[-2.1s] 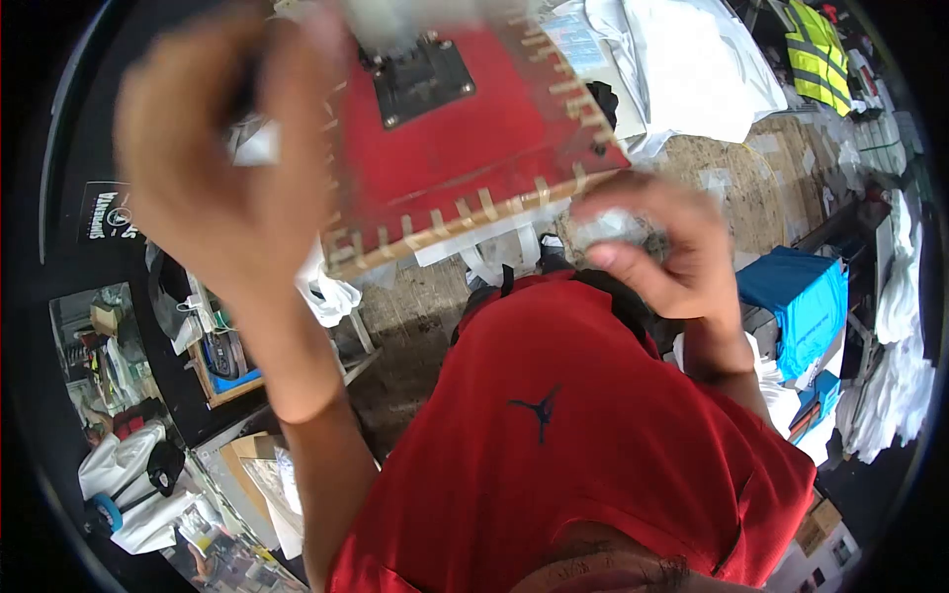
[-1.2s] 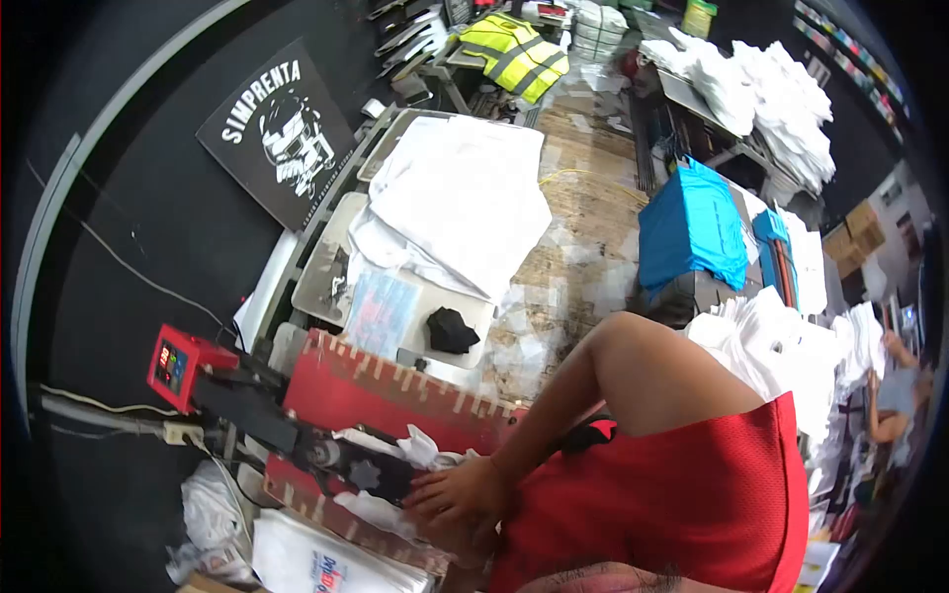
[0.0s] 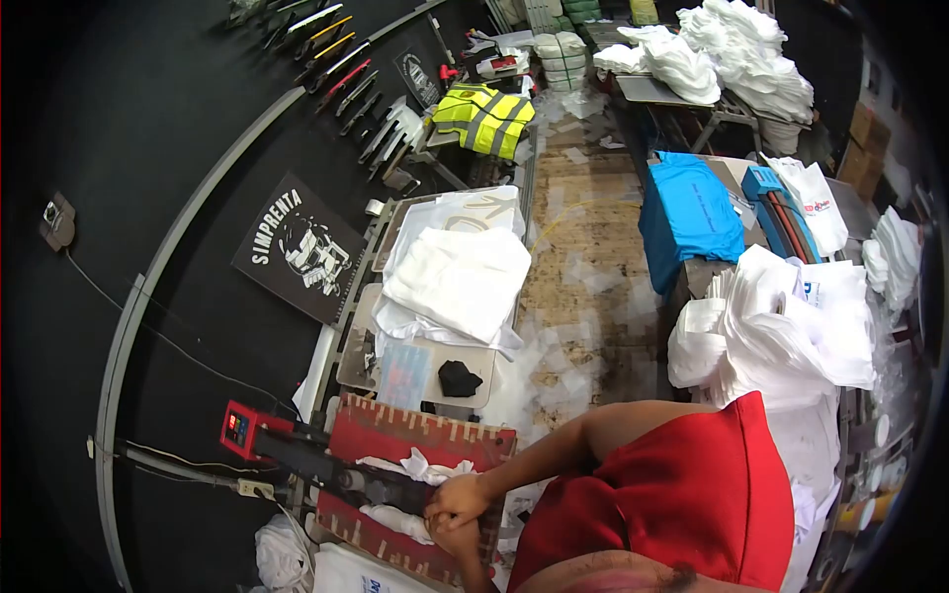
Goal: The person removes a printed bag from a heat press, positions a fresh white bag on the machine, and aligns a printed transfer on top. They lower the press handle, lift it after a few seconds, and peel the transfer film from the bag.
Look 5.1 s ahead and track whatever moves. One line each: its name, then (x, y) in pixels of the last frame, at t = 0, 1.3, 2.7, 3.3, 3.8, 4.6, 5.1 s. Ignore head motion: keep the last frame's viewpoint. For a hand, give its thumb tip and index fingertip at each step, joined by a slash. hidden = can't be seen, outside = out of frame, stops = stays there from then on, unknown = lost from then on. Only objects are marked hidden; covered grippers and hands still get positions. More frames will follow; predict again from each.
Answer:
red heat press top with handle: (403, 489) (426, 497) (404, 498) (403, 497) (402, 488) (404, 496) (385, 494)
left hand: (465, 502)/(444, 496) (456, 508)/(447, 506) (458, 510)/(448, 507) (376, 504)/(369, 505) (363, 490)/(347, 513) (357, 490)/(369, 510) outside/(470, 518)
right hand: (443, 528)/(434, 513) (444, 528)/(420, 515) (438, 532)/(417, 522) (436, 529)/(437, 516) (472, 544)/(453, 525) (468, 556)/(451, 529) (432, 385)/(420, 370)

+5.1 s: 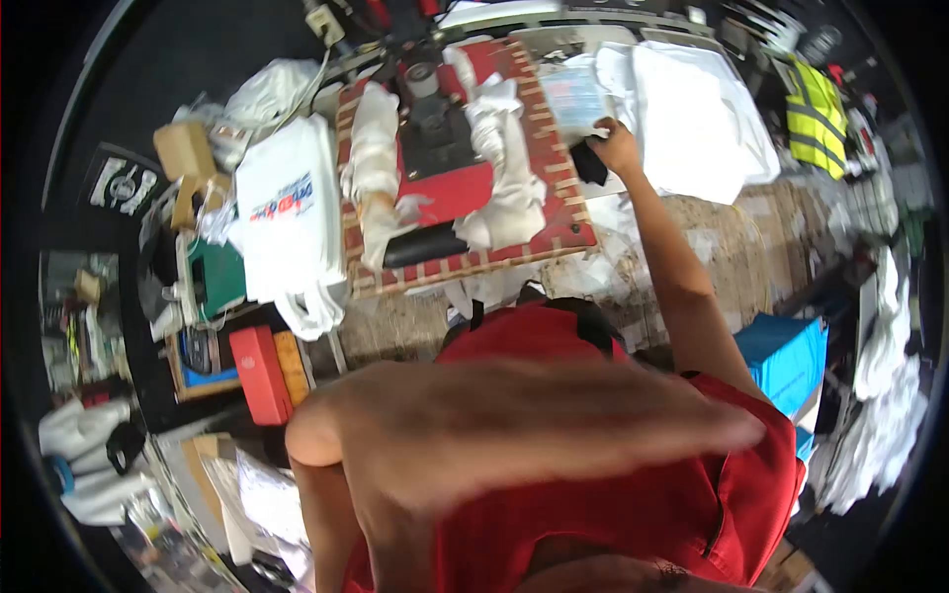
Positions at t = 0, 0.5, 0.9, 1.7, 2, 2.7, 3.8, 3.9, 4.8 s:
black cloth wad: (590, 160) (583, 157) (605, 192) (527, 232) (443, 204) (401, 194) (397, 198) (385, 193) (439, 182)
left hand: outside/(702, 396) outside/(825, 412) (612, 549)/(719, 496) (489, 297)/(476, 257) (478, 299)/(462, 259) (468, 296)/(449, 259) (465, 284)/(448, 251) (467, 285)/(450, 252) (475, 295)/(464, 254)
right hand: (587, 137)/(597, 118) (578, 172)/(579, 145) (592, 202)/(604, 180) (516, 246)/(521, 213) (428, 207)/(426, 182) (394, 195)/(385, 183) (395, 211)/(386, 200) (384, 203)/(374, 192) (441, 195)/(431, 189)

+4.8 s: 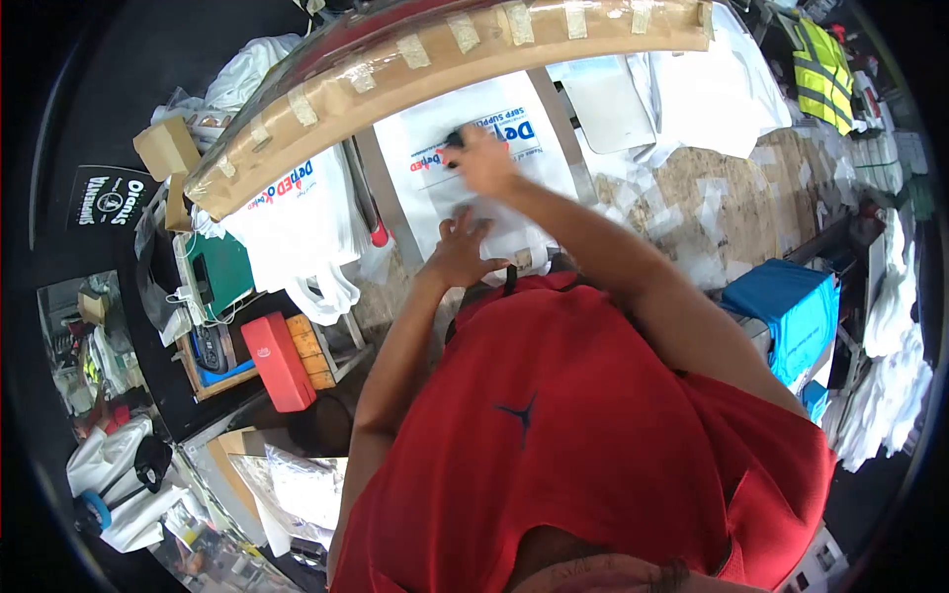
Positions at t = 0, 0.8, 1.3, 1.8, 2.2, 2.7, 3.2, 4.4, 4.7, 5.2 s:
white tote bag with printed logo: (474, 163) (474, 163) (474, 163) (474, 163) (474, 163) (474, 163) (474, 163) (478, 163) (473, 164) (292, 221)
black cloth wad: (454, 145) (514, 111) (418, 147) (479, 147) (430, 172) (429, 157) (476, 120) (615, 123) (602, 112) (602, 112)
clear transfer film: (474, 145) (474, 145) (474, 145) (474, 145) (474, 145) (467, 153) (437, 160) hidden hidden hidden
left hand: (506, 264)/(488, 220) (498, 264)/(482, 228) (500, 278)/(482, 232) (501, 278)/(480, 232) (472, 234)/(446, 208) (425, 208)/(410, 185) (432, 206)/(419, 188) (427, 271)/(436, 269) (461, 259)/(461, 252) (270, 281)/(281, 284)
right hand: (458, 159)/(446, 153) (501, 128)/(502, 112) (406, 158)/(402, 142) (467, 158)/(463, 146) (426, 191)/(414, 180) (427, 197)/(411, 171) (461, 137)/(462, 127) (610, 116)/(635, 92) (563, 177)/(582, 178) (382, 211)/(384, 205)

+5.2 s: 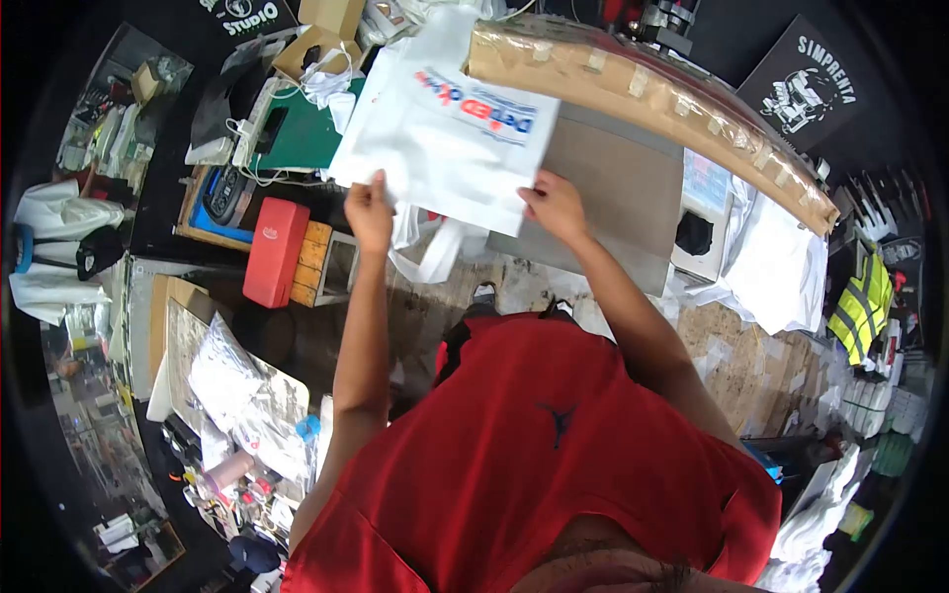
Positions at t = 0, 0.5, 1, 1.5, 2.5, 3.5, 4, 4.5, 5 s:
white tote bag with printed logo: (452, 136) (411, 115) (456, 135) stops
plain white tote bag: (781, 270) (781, 270) (781, 270) (786, 268) (808, 283) (617, 214) (575, 203) (605, 211) (603, 206)
left hand: (381, 169)/(384, 180) (355, 163)/(340, 175) (355, 159)/(342, 186) (436, 305)/(431, 304) (604, 305)/(599, 303) (545, 192)/(533, 189) (528, 197)/(540, 157) (588, 259)/(584, 214) (505, 307)/(512, 295)
right hand: (520, 189)/(522, 185) (473, 211)/(473, 207) (719, 273)/(716, 276) (734, 277)/(748, 278) (808, 325)/(810, 322) (654, 281)/(663, 277) (567, 229)/(559, 214) (656, 229)/(654, 224) (658, 216)/(666, 217)

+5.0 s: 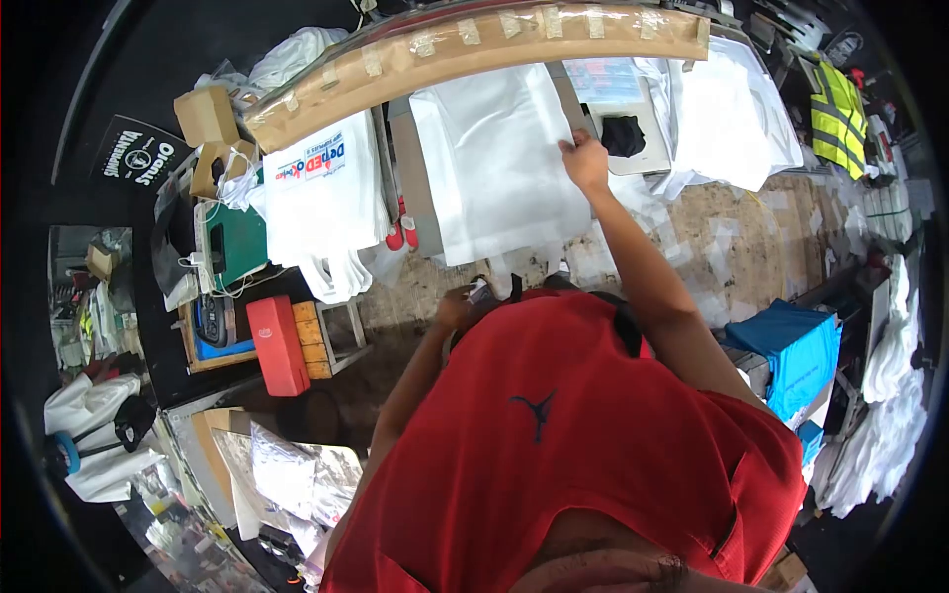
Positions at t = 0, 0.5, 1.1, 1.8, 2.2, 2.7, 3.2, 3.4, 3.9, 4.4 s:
plain white tote bag: (500, 163) (507, 158) (507, 158) (505, 158) (504, 159) (501, 143) (508, 164) stops
left hand: (474, 298)/(476, 284) (449, 232)/(446, 234) (443, 209)/(432, 213) (442, 210)/(433, 215) (441, 208)/(433, 215) (498, 176)/(500, 154) (479, 130)/(459, 122) (465, 129)/(449, 113) (236, 198)/(235, 202) unknown
right hand: (562, 141)/(573, 137) (581, 173)/(590, 165) (580, 172)/(590, 172) (579, 170)/(593, 172) (578, 168)/(593, 174) (508, 176)/(500, 151) (497, 138)/(503, 111) (509, 125)/(510, 102) (503, 119)/(519, 84) (633, 135)/(630, 134)

